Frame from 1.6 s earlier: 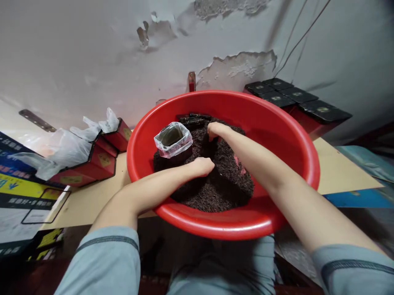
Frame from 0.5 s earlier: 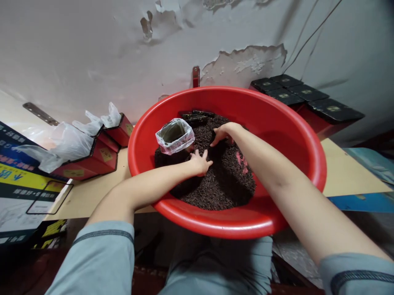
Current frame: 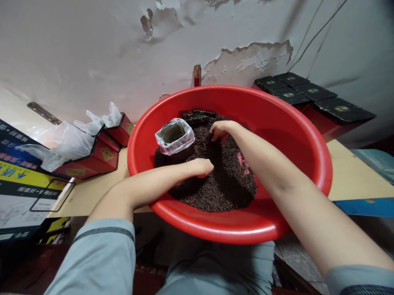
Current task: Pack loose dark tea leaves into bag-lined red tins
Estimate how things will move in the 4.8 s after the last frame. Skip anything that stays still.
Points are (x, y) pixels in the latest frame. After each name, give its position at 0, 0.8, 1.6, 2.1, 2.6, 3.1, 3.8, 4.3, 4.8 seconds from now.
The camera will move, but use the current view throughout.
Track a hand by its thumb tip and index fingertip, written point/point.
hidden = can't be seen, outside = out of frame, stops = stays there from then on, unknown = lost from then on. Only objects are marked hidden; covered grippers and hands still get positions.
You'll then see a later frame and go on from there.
left hand: (199, 176)/(206, 178) (180, 123)/(181, 120) (200, 174)/(209, 176) (178, 125)/(179, 117) (212, 170)/(216, 153) (205, 170)/(208, 161) (171, 126)/(174, 119) (216, 167)/(216, 150) (206, 185)/(210, 179)

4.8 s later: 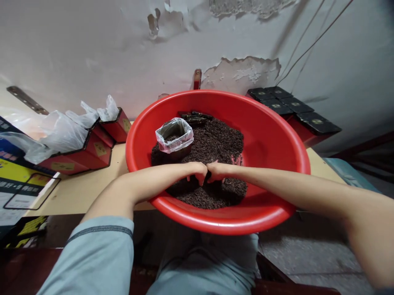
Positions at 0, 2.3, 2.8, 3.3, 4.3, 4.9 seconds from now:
left hand: (201, 183)/(204, 178) (196, 161)/(198, 154) (171, 128)/(175, 118) (201, 193)/(205, 172) (192, 189)/(199, 186) (172, 127)/(175, 118)
right hand: (208, 183)/(204, 177) (204, 158)/(200, 153) (177, 124)/(172, 116) (214, 191)/(204, 170) (206, 192)/(203, 185) (179, 122)/(173, 117)

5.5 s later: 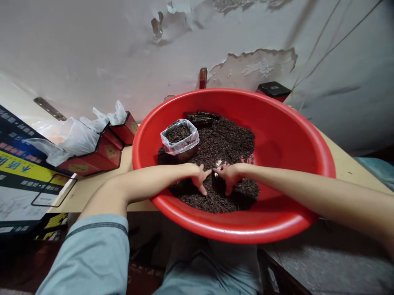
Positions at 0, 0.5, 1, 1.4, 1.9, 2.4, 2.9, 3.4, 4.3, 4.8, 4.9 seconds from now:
red tea tin: (181, 145) (181, 145) (181, 145) (181, 145) (181, 145) (181, 145) (181, 145) (180, 143) (214, 158) (214, 154) (214, 152)
translucent plastic liner bag: (180, 138) (180, 138) (180, 138) (180, 138) (180, 138) (180, 138) (180, 138) (181, 138) (215, 153) (216, 149) (216, 146)
left hand: (206, 198)/(211, 169) (203, 213)/(209, 202) (184, 132)/(188, 127) (176, 125)/(179, 115) unknown
right hand: (226, 194)/(210, 171) (231, 221)/(222, 208) (197, 131)/(194, 128) (181, 117)/(177, 114) (229, 192)/(223, 175) (207, 201)/(206, 188) (197, 141)/(194, 139) (189, 116)/(185, 116) (227, 131)/(223, 133) (227, 129)/(224, 130) (230, 127)/(226, 130)

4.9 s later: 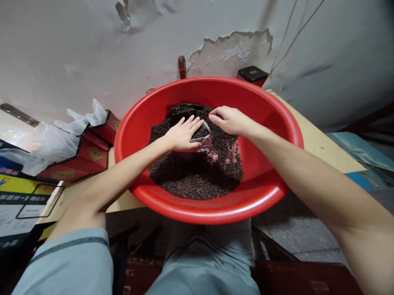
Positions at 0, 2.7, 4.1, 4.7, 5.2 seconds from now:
translucent plastic liner bag: (198, 138) (190, 145) stops
right hand: (209, 118)/(207, 121) (192, 157)/(184, 149) (205, 119)/(206, 127) (206, 115)/(208, 124) (207, 119)/(211, 128)

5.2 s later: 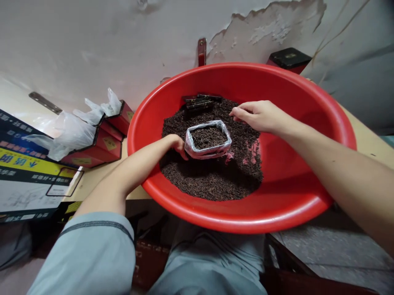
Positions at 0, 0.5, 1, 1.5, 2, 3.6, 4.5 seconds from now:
black tin lids: (202, 102) (202, 102) (202, 102) (202, 102) (202, 102) (202, 102) (209, 96)
left hand: (186, 164)/(191, 152) (184, 148)/(182, 145) (210, 126)/(217, 116) unknown
right hand: (228, 110)/(231, 121) (229, 109)/(231, 118) (229, 107)/(230, 116) (228, 116)/(233, 123) (229, 114)/(233, 122) (217, 127)/(219, 137) (223, 119)/(227, 130)

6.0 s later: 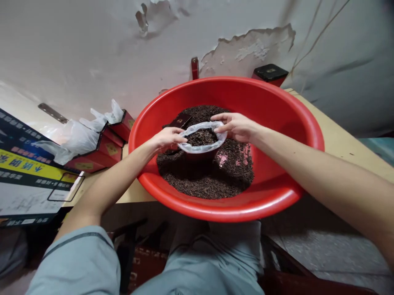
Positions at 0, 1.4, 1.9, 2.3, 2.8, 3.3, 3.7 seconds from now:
translucent plastic liner bag: (201, 138) (205, 128) (209, 130) (206, 137) (207, 136) (208, 136) (206, 142)
right hand: (212, 133)/(212, 122) (206, 132)/(213, 133) (215, 127)/(215, 114) (198, 142)/(200, 117) (201, 134)/(205, 135) (205, 139)/(206, 144) (207, 153)/(210, 153)

